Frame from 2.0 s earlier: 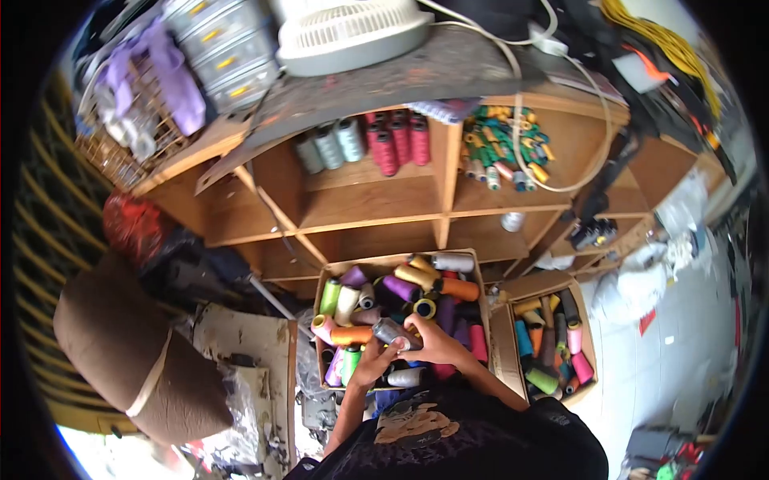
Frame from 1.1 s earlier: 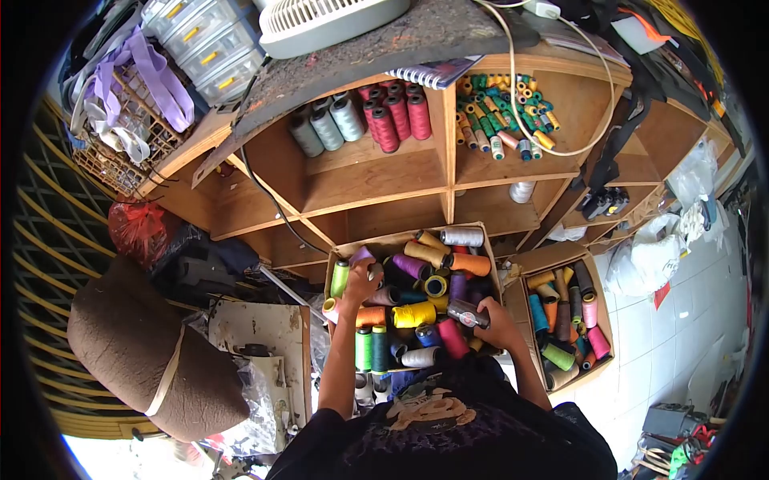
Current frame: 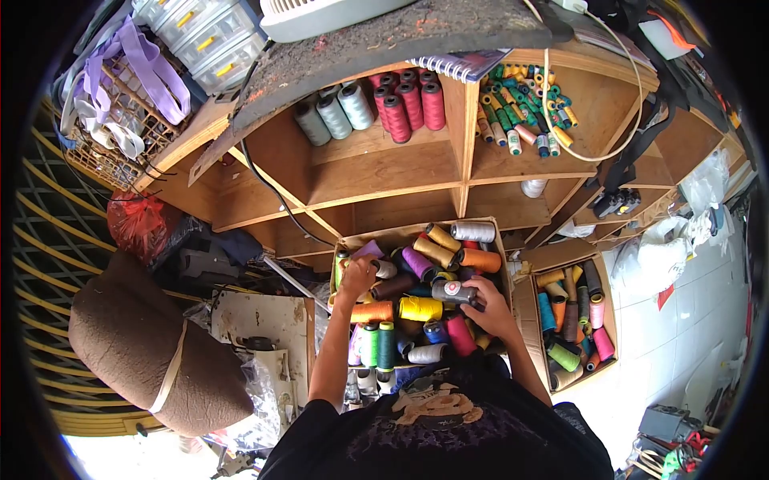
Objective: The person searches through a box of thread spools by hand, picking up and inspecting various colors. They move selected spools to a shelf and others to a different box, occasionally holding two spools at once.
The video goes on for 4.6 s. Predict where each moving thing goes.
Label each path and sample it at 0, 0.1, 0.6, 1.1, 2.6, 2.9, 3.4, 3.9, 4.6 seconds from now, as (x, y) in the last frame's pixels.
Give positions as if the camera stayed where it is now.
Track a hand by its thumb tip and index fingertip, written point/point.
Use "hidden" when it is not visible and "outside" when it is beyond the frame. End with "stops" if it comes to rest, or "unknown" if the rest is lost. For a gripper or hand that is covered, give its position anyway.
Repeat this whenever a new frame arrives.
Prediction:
dark grey thread spool with round label: (454, 292) (447, 293) (427, 289) hidden hidden hidden (418, 283) stops
beige-grey thread spool: (384, 269) (383, 270) (377, 274) (388, 287) (402, 291) (402, 288) (407, 295) (393, 268) (393, 268)
left hand: (374, 267)/(377, 257) (371, 268)/(373, 258) (356, 271)/(365, 261) (355, 287)/(364, 276) (385, 289)/(384, 280) (381, 286)/(379, 278) (392, 294)/(387, 281) (393, 292)/(389, 277) (361, 342)/(348, 325)
right hand: (466, 305)/(466, 286) (461, 307)/(461, 288) (429, 307)/(424, 289) (407, 301)/(412, 272) (427, 296)/(428, 290) (428, 300)/(431, 292) (435, 293)/(437, 289) (461, 300)/(463, 295) (454, 326)/(456, 310)

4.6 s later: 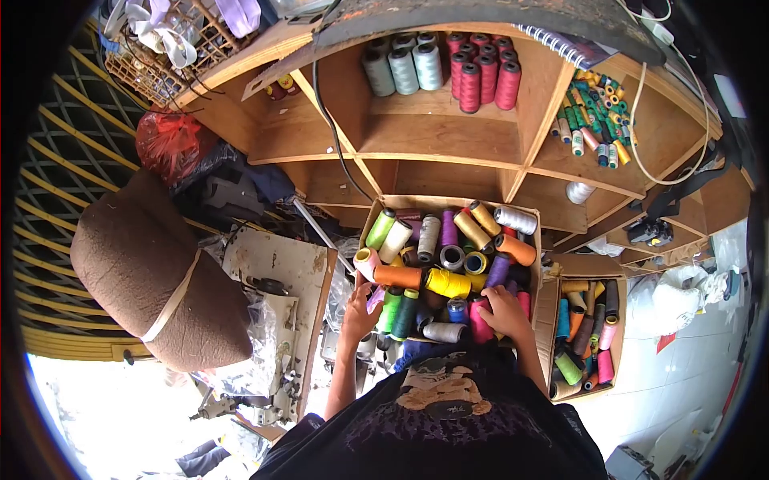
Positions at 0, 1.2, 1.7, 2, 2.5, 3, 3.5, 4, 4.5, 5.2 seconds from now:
lilac thread spool with round label: (375, 299) (369, 302) (405, 299) (439, 307) stops
bright green thread spool: (389, 312) (389, 312) (389, 312) (389, 312) (389, 312) (389, 312) (389, 312) (369, 287) (386, 223) (404, 235)
dark green thread spool: (405, 316) (405, 316) (405, 316) (405, 316) (405, 316) (405, 316) (405, 316) (362, 289) (395, 233) (406, 253)
left hand: (381, 305)/(371, 284) (369, 315)/(359, 297) (409, 327)/(399, 288) (444, 333)/(432, 294) (435, 323)/(430, 295) (390, 318)/(367, 283) (394, 318)/(372, 282) (367, 301)/(375, 280) (392, 249)/(384, 214) (379, 309)/(388, 298)
right hand: (479, 309)/(484, 294) (480, 313)/(488, 289) (440, 315)/(437, 293) (452, 314)/(452, 292) (448, 326)/(450, 304) (468, 329)/(479, 298) unknown

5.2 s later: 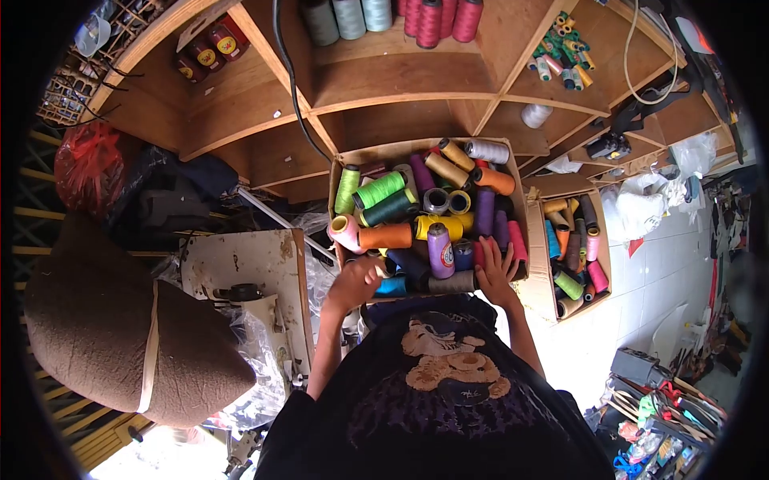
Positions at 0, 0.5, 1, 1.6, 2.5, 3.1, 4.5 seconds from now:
light grey thread spool: (451, 282) (451, 282) (451, 282) (497, 258) (446, 261) (450, 263) (461, 251)
left hand: (376, 278)/(382, 263) (383, 288)/(388, 267) (386, 289)/(387, 269) (426, 284)/(424, 251) (453, 260)/(440, 235) (460, 258)/(442, 241) (462, 275)/(452, 246)

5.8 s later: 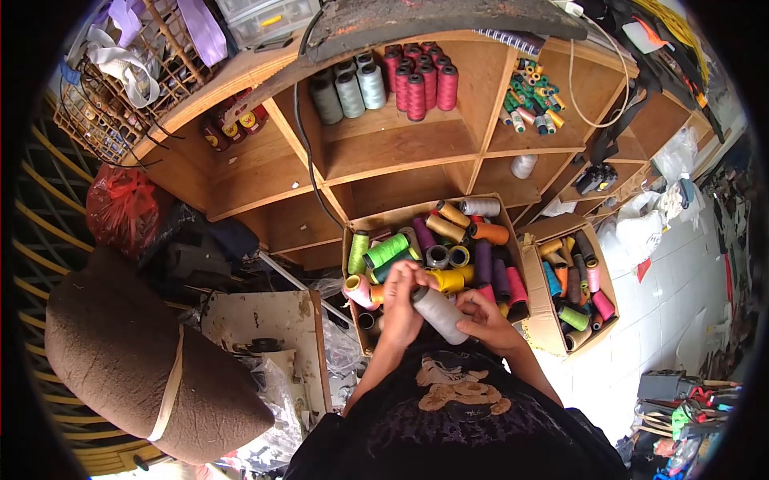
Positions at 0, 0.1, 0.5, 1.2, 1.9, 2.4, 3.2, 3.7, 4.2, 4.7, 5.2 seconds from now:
light grey thread spool: (440, 313) (444, 312) (473, 268) (428, 297) (444, 328) (445, 331) (409, 309) stops
dark purple thread spool: (483, 262) (483, 262) (483, 262) (483, 262) (483, 262) (483, 262) (504, 231) (511, 238) (479, 301) (448, 299) (389, 139)
dark purple thread spool: (500, 278) (500, 278) (500, 278) (500, 278) (500, 278) (500, 278) (480, 253) (505, 277) (452, 283) (430, 276) (369, 146)
left hand: (406, 270)/(415, 267) (380, 262)/(387, 257) (469, 306)/(465, 277) (433, 318)/(426, 295) (435, 336)/(441, 307) (437, 343)/(443, 319) (397, 329)/(391, 300) (414, 323)/(401, 291) (446, 299)/(450, 269) (429, 291)/(421, 275) (272, 145)/(257, 137)
right hand: (458, 327)/(458, 307) (461, 323)/(461, 306) (481, 291)/(486, 273) (471, 327)/(471, 311) (502, 319)/(512, 302) (492, 291)/(504, 273) (475, 269)/(489, 253) (497, 277)/(507, 262) (483, 292)/(469, 280) (442, 310)/(432, 286) (388, 116)/(368, 121)

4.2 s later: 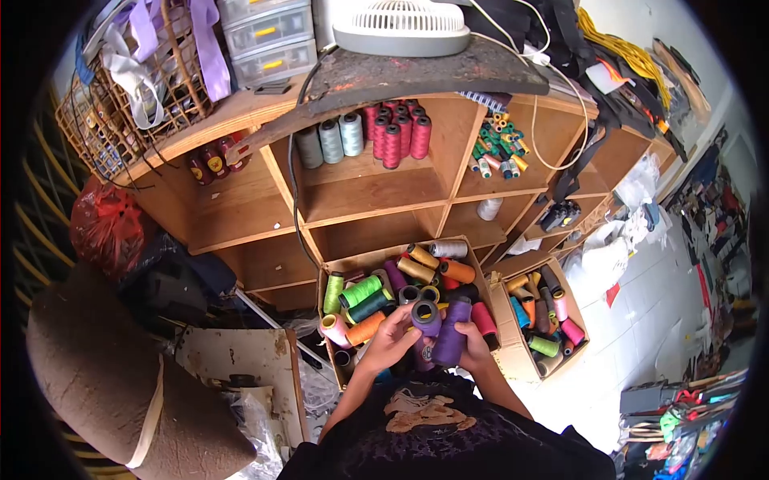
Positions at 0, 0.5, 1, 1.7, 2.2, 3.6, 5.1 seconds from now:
dark purple thread spool: (452, 332) (422, 332) (366, 186) (366, 188) (361, 183) (441, 311) (329, 189)
dark purple thread spool: (427, 317) (404, 312) (347, 192) (350, 195) (341, 191) (415, 301) (285, 124)
silver-grey thread spool: hidden hidden (256, 140) (282, 145) (242, 215) hidden hidden
left hand: (421, 331)/(425, 305) (405, 325)/(397, 311) (259, 185)/(246, 176) (288, 126)/(281, 110) (254, 229)/(225, 217) (433, 326)/(424, 282) (292, 136)/(281, 130)
right hand: (455, 324)/(442, 314) (418, 342)/(408, 321) (368, 165)/(348, 168) (368, 167)/(350, 175) (360, 164)/(341, 167) (436, 318)/(427, 302) (314, 196)/(338, 174)

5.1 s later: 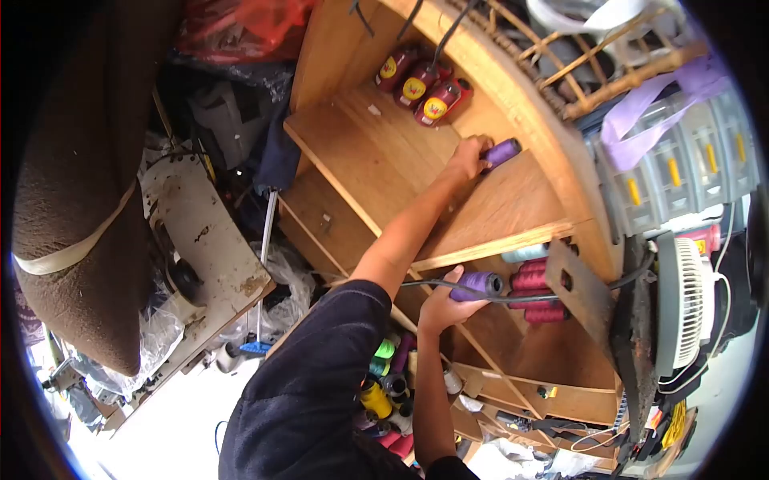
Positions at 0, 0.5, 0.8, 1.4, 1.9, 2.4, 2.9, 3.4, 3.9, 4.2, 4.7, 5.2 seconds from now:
dark purple thread spool: (476, 287) (468, 276) (460, 290) (424, 308) (480, 137) (476, 143) (497, 161) hidden hidden hidden hidden hidden
bright violet thread spool: (402, 354) (402, 354) (402, 354) (402, 354) (402, 354) (402, 354) (402, 354) (402, 354) (402, 354) (418, 361) (396, 406) (396, 408)
left hand: (490, 169)/(490, 151) (454, 239)/(447, 214) (447, 347)/(444, 309) (416, 327)/(412, 292) (483, 152)/(469, 128) (477, 146)/(469, 128) (335, 301)/(335, 272) (308, 380)/(315, 365) (349, 395)/(361, 386) (322, 389)/(331, 378) (406, 418)/(412, 388) (405, 409)/(407, 394)
right hand: (458, 268)/(494, 279) (439, 265)/(472, 275) (432, 286)/(450, 276) (413, 316)/(441, 273) (411, 313)/(435, 274) (411, 307)/(429, 276) (418, 306)/(434, 280) (454, 355)/(456, 349) (387, 351)/(400, 350) (414, 363)/(421, 367) (406, 428)/(387, 420) (391, 443)/(406, 439)

